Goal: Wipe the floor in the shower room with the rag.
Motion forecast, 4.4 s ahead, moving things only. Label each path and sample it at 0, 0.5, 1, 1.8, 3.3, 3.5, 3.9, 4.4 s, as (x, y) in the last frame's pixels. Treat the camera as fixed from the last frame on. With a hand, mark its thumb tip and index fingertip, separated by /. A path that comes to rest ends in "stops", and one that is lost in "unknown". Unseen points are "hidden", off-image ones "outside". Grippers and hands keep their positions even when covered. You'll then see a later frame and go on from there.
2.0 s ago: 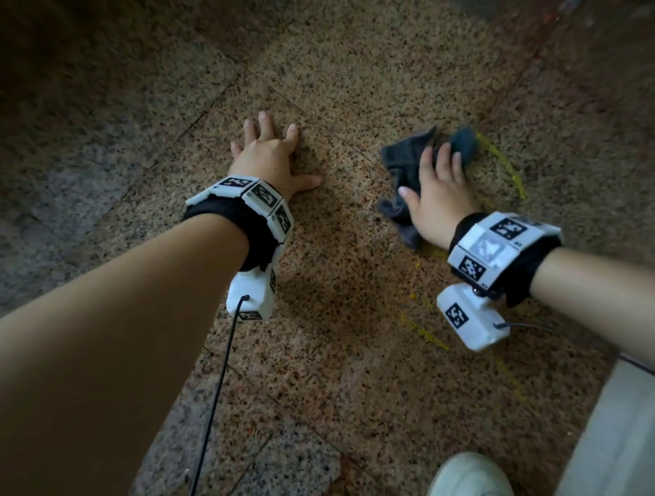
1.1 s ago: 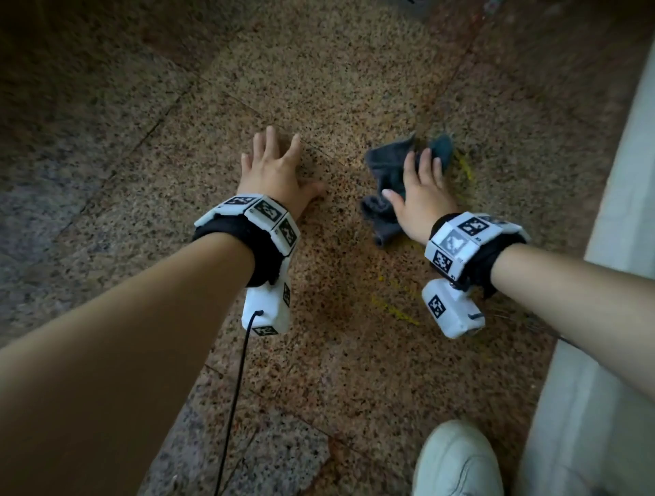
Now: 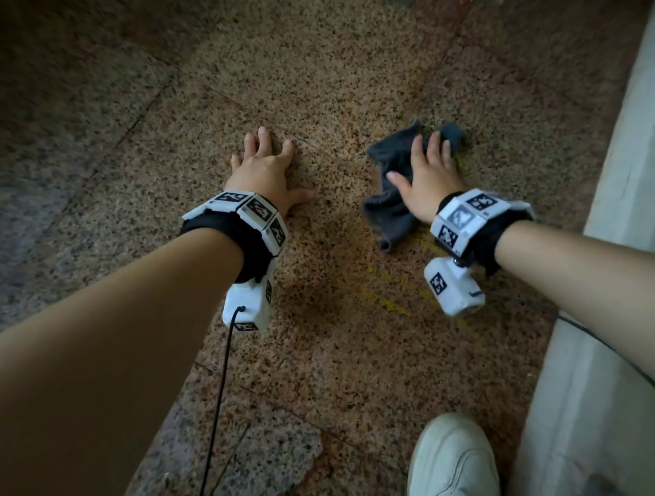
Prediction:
dark gray-blue rag: (402, 179) (414, 172) (421, 167) (419, 177) (424, 183) (417, 193) (431, 157) (421, 198)
right hand: (391, 172)/(421, 137) (401, 173)/(430, 142) (406, 151)/(442, 124) (405, 162)/(442, 135) (408, 187)/(439, 156) (400, 194)/(434, 162) (414, 146)/(446, 116) (407, 204)/(432, 169)

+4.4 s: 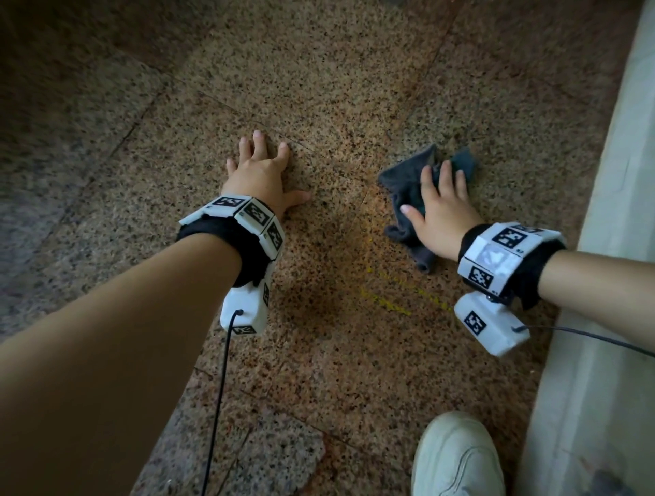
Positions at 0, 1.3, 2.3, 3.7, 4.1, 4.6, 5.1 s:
dark gray-blue rag: (418, 196) (435, 170) (368, 256) (404, 273) (358, 295) (354, 301) (373, 313)
left hand: (309, 192)/(283, 140) (308, 192)/(282, 139) (308, 234)/(299, 178) (330, 260)/(330, 200) (322, 253)/(330, 201) (323, 253)/(330, 200) (330, 260)/(331, 200)
right hand: (404, 203)/(428, 168) (415, 156)/(447, 129) (343, 276)/(373, 232) (381, 279)/(423, 253) (343, 326)/(360, 280) (334, 330)/(373, 279) (378, 341)/(403, 296)

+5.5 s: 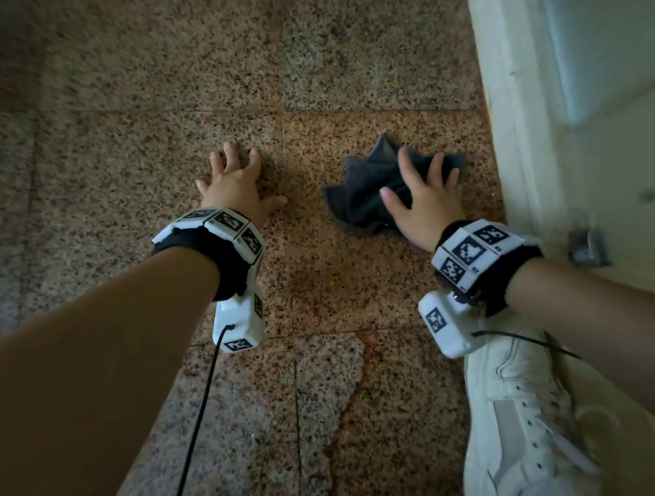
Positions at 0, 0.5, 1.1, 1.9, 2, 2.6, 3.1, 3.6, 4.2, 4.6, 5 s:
dark gray-blue rag: (385, 189) (387, 188) (402, 185) (407, 159) (405, 159) (402, 116) (318, 112) (386, 93) (337, 126) (323, 198) (322, 212)
left hand: (283, 197)/(254, 147) (284, 197)/(253, 148) (284, 197)/(253, 148) (283, 197)/(254, 147) (284, 198)/(255, 148) (283, 197)/(253, 146) (284, 197)/(253, 145) (284, 198)/(254, 146) (264, 194)/(219, 139) (249, 208)/(199, 159) (237, 220)/(187, 168)
right hand: (382, 190)/(399, 151) (376, 207)/(398, 173) (375, 218)/(407, 180) (380, 185)/(413, 151) (378, 171)/(412, 138) (363, 124)/(404, 79) (294, 134)/(298, 89) (367, 107)/(391, 72) (317, 169)/(318, 125) (324, 260)/(314, 194) (327, 286)/(314, 207)

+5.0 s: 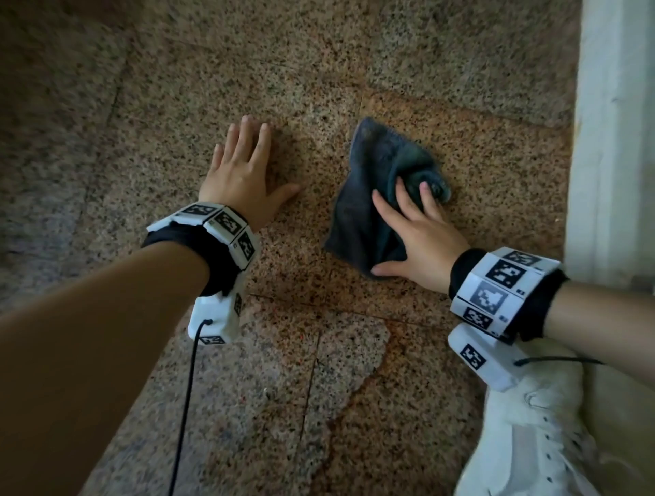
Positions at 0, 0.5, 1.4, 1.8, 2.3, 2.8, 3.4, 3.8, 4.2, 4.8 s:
dark gray-blue rag: (382, 194) (358, 191) (353, 196) (351, 196) (345, 240) (344, 238) (342, 237) (270, 212) (239, 196) (233, 203)
left hand: (298, 181)/(263, 118) (267, 174)/(230, 112) (264, 200)/(230, 142) (263, 203)/(229, 142) (265, 204)/(229, 140) (264, 204)/(227, 141) (250, 205)/(207, 136) (194, 197)/(139, 131) (143, 209)/(74, 153) (158, 213)/(86, 163)
right hand: (368, 267)/(374, 188) (322, 256)/(347, 179) (353, 246)/(351, 203) (336, 261)/(349, 200) (337, 256)/(348, 262) (333, 276)/(340, 220) (314, 266)/(326, 199) (233, 213)/(238, 143) (198, 194)/(194, 122) (230, 221)/(192, 188)

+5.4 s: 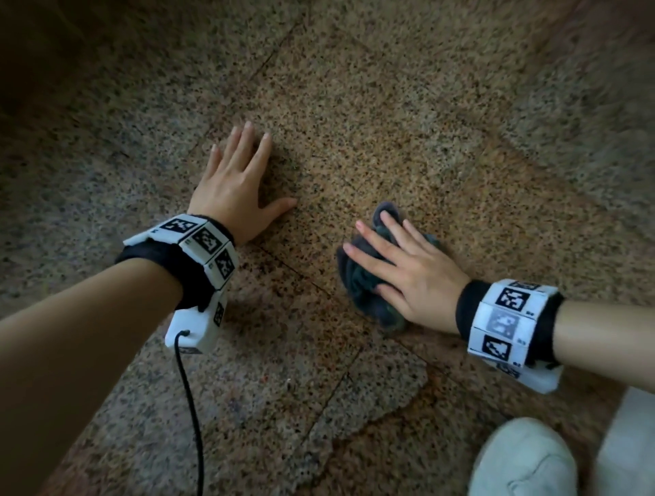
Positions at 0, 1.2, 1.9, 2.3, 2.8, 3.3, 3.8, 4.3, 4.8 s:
dark gray-blue rag: (381, 266) (420, 196) (334, 132) (264, 110) (191, 109) (95, 144) (95, 170) (89, 266) (122, 351)
left hand: (295, 196)/(267, 126) (300, 194)/(268, 124) (238, 175)/(201, 114) (148, 171)/(96, 121) (81, 185)/(30, 143) outside outside (6, 448)/outside (45, 449)/outside
right hand: (374, 287)/(356, 252) (413, 212)/(410, 166) (318, 141)/(321, 99) (241, 123)/(243, 75) (178, 127)/(163, 85) (93, 174)/(64, 135) (99, 205)/(63, 164) (108, 299)/(59, 268) (140, 382)/(86, 359)

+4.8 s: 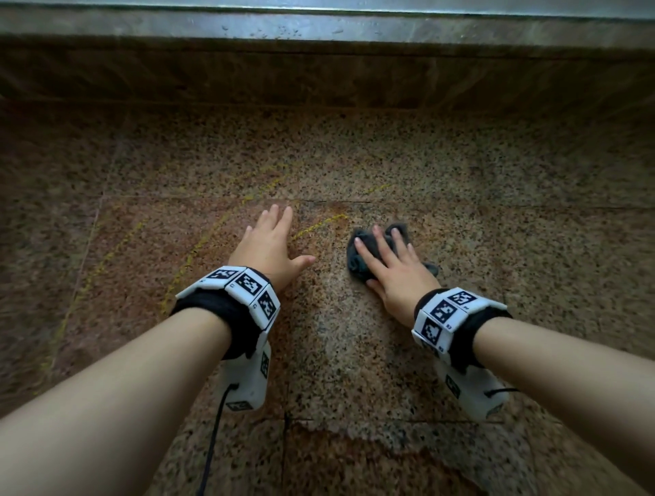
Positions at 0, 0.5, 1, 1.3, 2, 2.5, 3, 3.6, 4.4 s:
dark gray-blue rag: (379, 253) (379, 235) (374, 244) (377, 249) (373, 193) (379, 189) (385, 201) (380, 168) (411, 172)
left hand: (316, 252)/(288, 198) (296, 271)/(266, 212) stops
right hand: (365, 276)/(359, 236) (368, 252)/(364, 215) (361, 265)/(358, 224) (376, 283)/(349, 241) (362, 218)/(343, 184) (359, 205)/(342, 173) (367, 226)/(355, 189) (353, 188)/(349, 154) (371, 188)/(387, 157)

